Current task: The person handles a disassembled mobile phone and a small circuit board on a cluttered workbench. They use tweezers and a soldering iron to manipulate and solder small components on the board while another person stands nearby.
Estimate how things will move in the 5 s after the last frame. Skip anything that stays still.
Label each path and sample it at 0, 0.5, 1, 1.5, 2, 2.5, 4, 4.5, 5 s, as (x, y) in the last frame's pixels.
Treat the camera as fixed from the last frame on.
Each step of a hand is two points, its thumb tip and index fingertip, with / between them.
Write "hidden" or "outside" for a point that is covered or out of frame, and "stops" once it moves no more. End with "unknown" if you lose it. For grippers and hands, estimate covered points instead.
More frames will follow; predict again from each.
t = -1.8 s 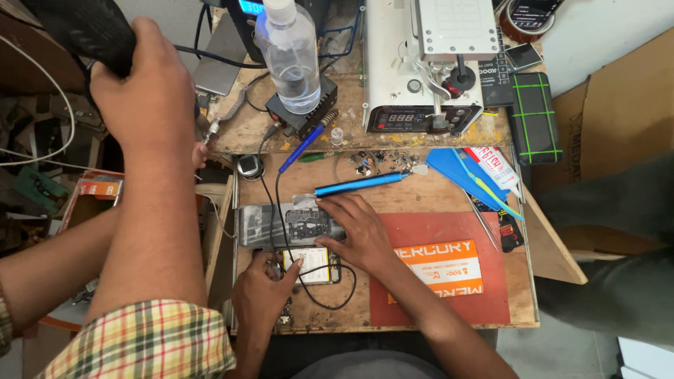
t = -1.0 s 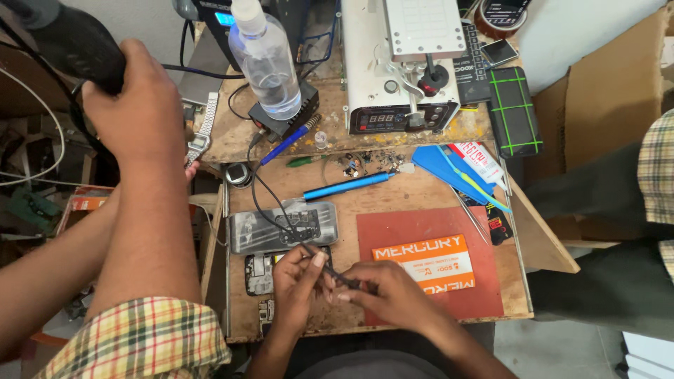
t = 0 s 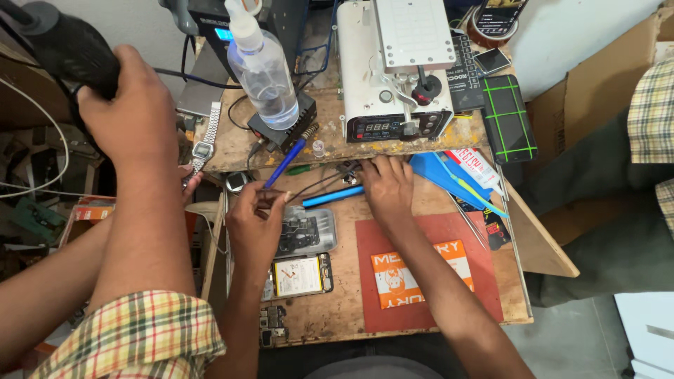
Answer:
thin black soldering iron cable: (307, 187) (292, 190) (298, 196) stops
left hand: (285, 195)/(272, 188) (279, 191)/(265, 180) (286, 232)/(266, 206) (286, 240)/(271, 219) (292, 244)/(274, 219) (286, 258)/(259, 202) (306, 253)/(286, 206) (312, 244)/(302, 214) (295, 254)/(282, 235)
right hand: (359, 175)/(363, 159) (398, 218)/(399, 203) (442, 262)/(444, 240) (426, 266)/(429, 237) (426, 264)/(428, 237) stops

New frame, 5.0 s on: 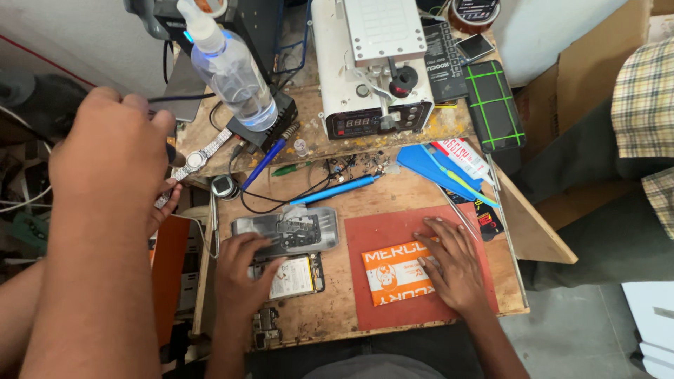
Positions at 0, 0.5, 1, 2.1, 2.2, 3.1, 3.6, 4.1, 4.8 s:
orange and white Mercury card: (409, 272) (409, 272) (409, 272) (409, 272) (409, 272) (413, 276) (412, 283) (409, 292) (409, 292)
small phone motherboard with metal shields: (265, 326) (264, 328) (248, 320) (248, 291) (248, 290) (243, 288) stops
left hand: (281, 261)/(266, 243) (267, 344)/(248, 319) (253, 328)/(241, 315) (267, 309)/(239, 265) (264, 308)/(241, 266) (368, 309)/(359, 267) (386, 313)/(391, 259) (390, 318)/(397, 265) (148, 127)/(156, 122)
right hand: (422, 260)/(418, 234) (421, 259)/(417, 234) (421, 260)/(416, 235) (422, 261)/(418, 235) (421, 260)/(417, 235) (436, 296)/(442, 257) (446, 240)/(448, 227) (385, 227)/(388, 223) (394, 233)/(390, 225)

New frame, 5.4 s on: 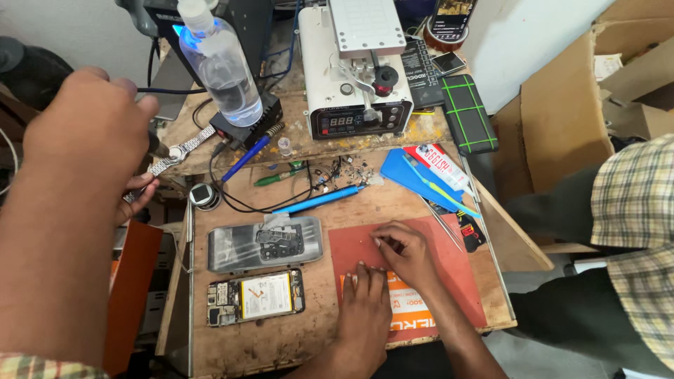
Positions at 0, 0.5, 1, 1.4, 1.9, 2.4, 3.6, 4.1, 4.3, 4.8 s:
blue keypad phone circuit board with screen: (448, 62) (448, 62) (448, 62) (448, 62) (448, 62) (448, 62) (448, 62) (448, 62) (448, 62) (438, 45)
left hand: (129, 128)/(139, 120) (127, 128)/(125, 136) (118, 145)/(132, 147) (109, 137)/(125, 127) (147, 131)/(151, 134) (138, 113)/(137, 121) (390, 310)/(388, 281) (393, 321)/(389, 282) (389, 311)/(387, 282) (385, 301)/(386, 280)
right hand: (379, 243)/(374, 237) (380, 243)/(376, 237) (377, 241)/(372, 233) (374, 241)/(372, 236) (374, 241)/(371, 236) (368, 250)/(370, 225) (402, 306)/(401, 259) (486, 101)/(486, 86) (489, 54)/(460, 35) (458, 45)/(435, 39)

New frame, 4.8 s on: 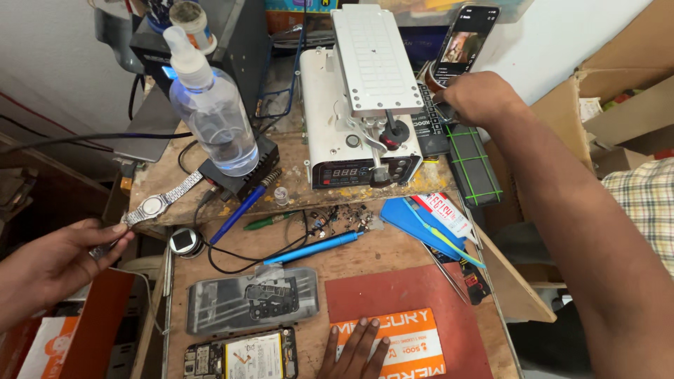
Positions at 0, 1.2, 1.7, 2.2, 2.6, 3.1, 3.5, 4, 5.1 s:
orange and white Mercury card: (388, 346) (388, 346) (388, 346) (392, 351) (412, 317) (397, 291) stops
blue keypad phone circuit board with screen: (444, 109) (428, 289) (381, 277) (367, 281) (359, 287) (367, 291) (369, 293) (373, 283) (378, 291)
left hand: (380, 362)/(382, 337) (376, 359)/(371, 317) (377, 271)/(392, 265) (350, 280)/(374, 270) (341, 282)/(372, 282) (344, 286)/(381, 282) (354, 295)/(379, 262) (381, 301)/(367, 261) (387, 304)/(373, 269)
right hand: (461, 111)/(440, 103) (447, 306)/(429, 264) (428, 301)/(428, 277) outside/(414, 327) (421, 348)/(435, 302) (400, 331)/(398, 273) (394, 350)/(406, 331) (400, 330)/(392, 325) (401, 337)/(405, 302)

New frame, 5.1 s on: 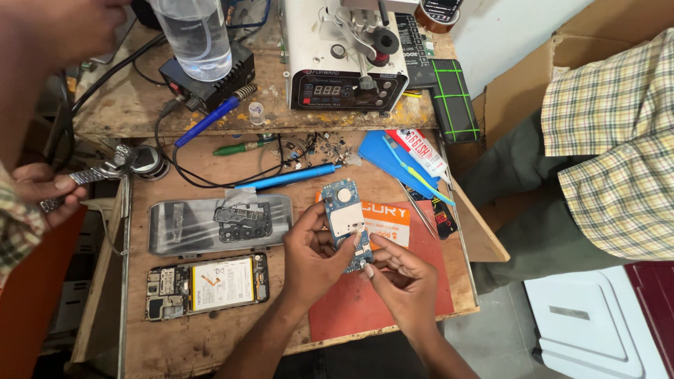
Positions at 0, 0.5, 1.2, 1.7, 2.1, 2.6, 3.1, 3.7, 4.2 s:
blue keypad phone circuit board with screen: (348, 224) (354, 228) (352, 229) (352, 230) (353, 232) (296, 231) (328, 232) (338, 246) (342, 249)
left hand: (357, 235)/(343, 202) (363, 243)/(352, 207) (361, 242)/(350, 206) (362, 243)/(351, 208) (362, 243)/(353, 214) (300, 241)/(327, 198) (325, 232)/(326, 208) (342, 259)/(328, 243) (347, 261)/(332, 245)
right hand: (368, 269)/(374, 235) (368, 272)/(373, 237) (368, 277)/(371, 240) (371, 276)/(374, 239) (371, 275)/(377, 238) (401, 276)/(400, 233) (366, 267)/(365, 233) (370, 307)/(372, 256) (366, 305)/(371, 251)

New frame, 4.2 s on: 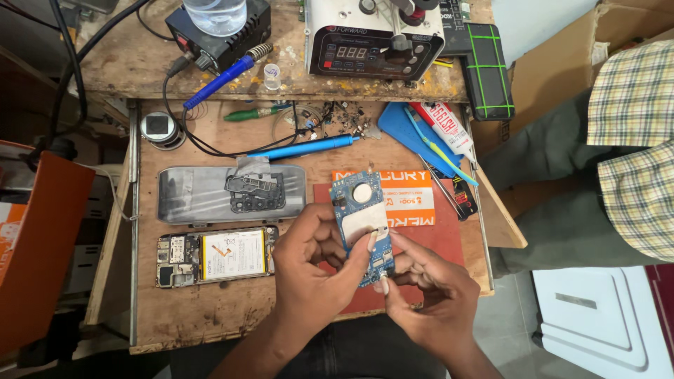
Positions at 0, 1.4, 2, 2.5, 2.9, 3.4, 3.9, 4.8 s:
blue keypad phone circuit board with screen: (363, 227) (365, 236) (382, 240) (381, 243) (388, 234) (380, 241) (351, 254) (367, 264)
left hand: (370, 240)/(355, 223) (376, 239)/(362, 222) (150, 47)/outside (157, 26)/(158, 1) outside (218, 205)/(220, 157) (336, 260)/(334, 215) (356, 248)/(369, 207)
right hand: (383, 286)/(394, 231) (385, 305)/(397, 249) (402, 269)/(399, 248) (401, 272)/(397, 247) (402, 265)/(400, 244) (396, 269)/(390, 248) (365, 284)/(368, 260) (440, 225)/(430, 214)

